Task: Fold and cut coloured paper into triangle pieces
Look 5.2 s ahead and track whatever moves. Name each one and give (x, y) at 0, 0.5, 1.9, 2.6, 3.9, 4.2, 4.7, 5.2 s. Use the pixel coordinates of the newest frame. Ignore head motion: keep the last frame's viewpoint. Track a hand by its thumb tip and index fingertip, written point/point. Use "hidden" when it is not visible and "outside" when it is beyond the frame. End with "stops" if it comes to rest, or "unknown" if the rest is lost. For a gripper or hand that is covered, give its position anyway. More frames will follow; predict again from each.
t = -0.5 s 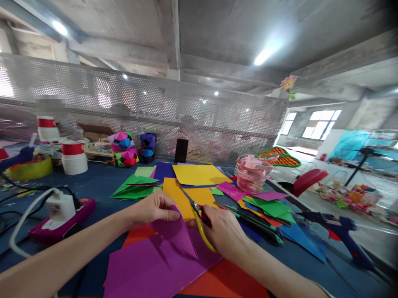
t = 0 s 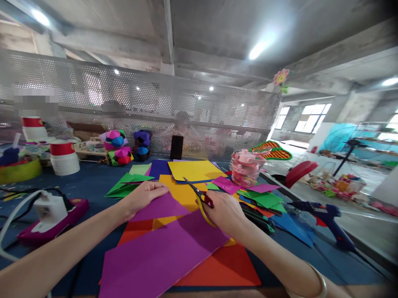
scissors with red and yellow handles: (201, 197) (201, 199) (267, 199) (269, 202) stops
long purple paper sheet: (162, 252) (162, 252) (167, 253) (172, 253) (184, 210) (188, 207) (182, 187) (183, 205)
purple paper triangle: (160, 207) (142, 188) stops
left hand: (174, 191)/(170, 197) (145, 167)/(143, 165) (175, 276)/(188, 216) (174, 260)/(185, 211) (183, 239)/(196, 213) (187, 246)/(202, 235) (179, 193)/(182, 193) (179, 198)/(181, 193)
right hand: (203, 201)/(208, 205) (204, 202)/(209, 207) (271, 201)/(273, 203) (200, 236)/(202, 221) (204, 201)/(202, 200) (206, 197)/(202, 193) (204, 209)/(199, 207) (218, 189)/(214, 174)

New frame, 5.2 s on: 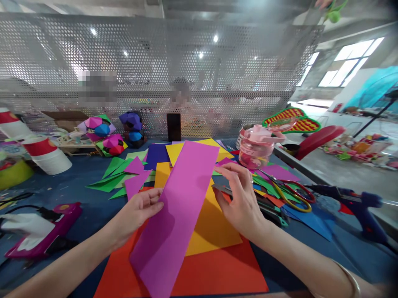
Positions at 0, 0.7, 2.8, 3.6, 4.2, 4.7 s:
long purple paper sheet: (178, 207) (167, 206) (156, 219) stops
left hand: (171, 202)/(176, 191) (152, 192)/(159, 184) (172, 255)/(188, 249) (176, 249)/(196, 246) (179, 250)/(195, 241) (184, 255)/(195, 240)
right hand: (220, 185)/(215, 170) (227, 191)/(205, 173) (193, 230)/(206, 233) (199, 227)/(208, 231) (199, 222)/(207, 228) (199, 222)/(209, 228)

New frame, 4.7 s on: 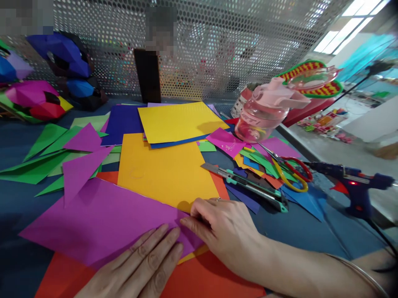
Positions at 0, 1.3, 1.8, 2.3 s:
long purple paper sheet: (115, 226) (120, 217) stops
right hand: (184, 218)/(197, 222) (196, 242)/(208, 243) (200, 233)/(207, 239) (204, 229)/(210, 240)

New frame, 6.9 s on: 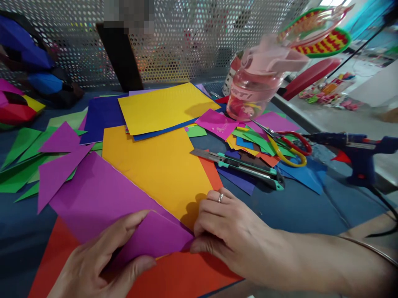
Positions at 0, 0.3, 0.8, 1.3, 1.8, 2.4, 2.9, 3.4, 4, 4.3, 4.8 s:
long purple paper sheet: (112, 206) (110, 206) (109, 207) (103, 208) (106, 209) (104, 208) (105, 210) (104, 211) (103, 211) (102, 212) (101, 216)
left hand: (145, 247)/(142, 216) (147, 248)/(141, 213) (149, 242)/(138, 216) (150, 237)/(149, 206) (144, 253)/(179, 228) (170, 281)/(174, 222) (164, 273)/(170, 224) (162, 272)/(166, 222) (166, 275)/(181, 230) outside/(183, 230) outside/(159, 242)
right hand: (186, 239)/(197, 241) (188, 230)/(196, 234) (188, 225)/(195, 230) (185, 224)/(195, 229) (185, 222)/(197, 229) (185, 223)/(200, 224) (201, 214)/(201, 225) (185, 221)/(198, 223) (195, 217)/(194, 217) stops

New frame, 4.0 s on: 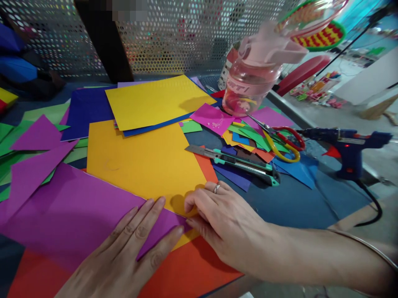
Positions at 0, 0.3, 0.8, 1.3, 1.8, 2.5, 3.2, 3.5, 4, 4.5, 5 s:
scissors with red and yellow handles: (276, 137) (276, 137) (276, 137) (276, 137) (276, 137) (276, 137) (275, 132) (270, 133) (170, 208) (137, 231) (143, 229)
long purple paper sheet: (87, 215) (87, 217) (86, 220) (92, 223) (73, 224) (77, 224) (74, 224) (77, 222) (68, 227) stops
black and teal utility knife: (235, 163) (235, 163) (235, 163) (235, 163) (235, 163) (224, 160) (237, 171) stops
left hand: (161, 279)/(176, 231) outside/(178, 232) outside/(152, 246) outside/(100, 287) (96, 263)/(141, 245) (140, 246)/(161, 213) (130, 237)/(160, 217) (134, 239)/(159, 214) (130, 257)/(152, 212) (119, 286)/(138, 210) outside/(144, 200)
right hand: (191, 217)/(190, 217) (193, 217)/(190, 217) (192, 216)/(191, 218) (190, 215)/(189, 216) (189, 219)/(190, 221) (228, 164)/(224, 153) (274, 138)/(271, 129) (277, 137)/(273, 117) (141, 212)/(148, 210) (105, 248)/(104, 243) (113, 244)/(115, 242)

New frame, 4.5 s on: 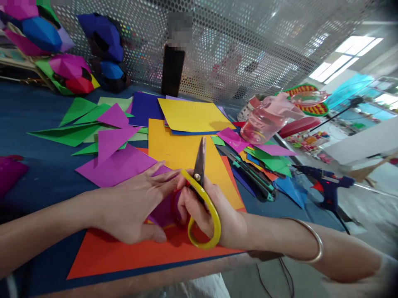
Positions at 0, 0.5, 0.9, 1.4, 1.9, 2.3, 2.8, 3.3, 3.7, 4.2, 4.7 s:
scissors with red and yellow handles: (198, 190) (201, 190) (243, 177) (240, 174) (236, 173) stops
long purple paper sheet: (140, 182) (139, 181) (145, 181) (148, 182) (155, 185) (155, 179) (186, 191) (185, 186) (182, 174) (180, 175) (178, 175)
left hand: (166, 233)/(184, 185) (165, 255)/(188, 180) (159, 255)/(187, 177) (161, 253)/(188, 178) (162, 239)/(194, 188) (162, 218)/(186, 203) (166, 214)/(182, 217) (170, 206)/(168, 215) (166, 197)/(150, 210) (166, 192)/(153, 208) (169, 193)/(156, 204)
right hand: (180, 194)/(180, 190) (184, 193)/(186, 192) (230, 172)/(229, 173) (235, 175)/(237, 169) (211, 229)/(203, 199) (212, 218)/(200, 201) (216, 220)/(199, 213) (215, 215)/(200, 207) (206, 200)/(199, 197) (197, 192)/(205, 195) (196, 191)/(208, 192)

